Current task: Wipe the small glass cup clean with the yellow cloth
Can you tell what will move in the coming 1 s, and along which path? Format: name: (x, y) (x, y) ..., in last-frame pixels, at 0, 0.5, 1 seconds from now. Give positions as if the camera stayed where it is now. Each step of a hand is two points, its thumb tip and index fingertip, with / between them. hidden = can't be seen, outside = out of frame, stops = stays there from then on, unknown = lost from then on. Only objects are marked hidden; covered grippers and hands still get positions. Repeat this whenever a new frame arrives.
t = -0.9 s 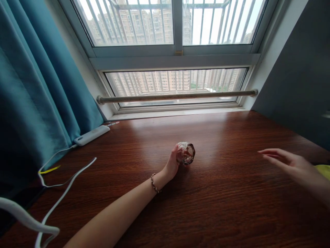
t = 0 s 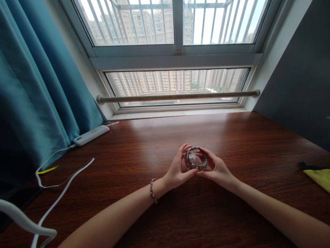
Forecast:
small glass cup: (196, 159) (202, 159) (275, 137)
left hand: (198, 173)/(188, 145) (198, 176)/(189, 145) (201, 178)/(205, 162)
right hand: (198, 174)/(200, 150) (201, 172)/(202, 147) (277, 143)/(273, 131)

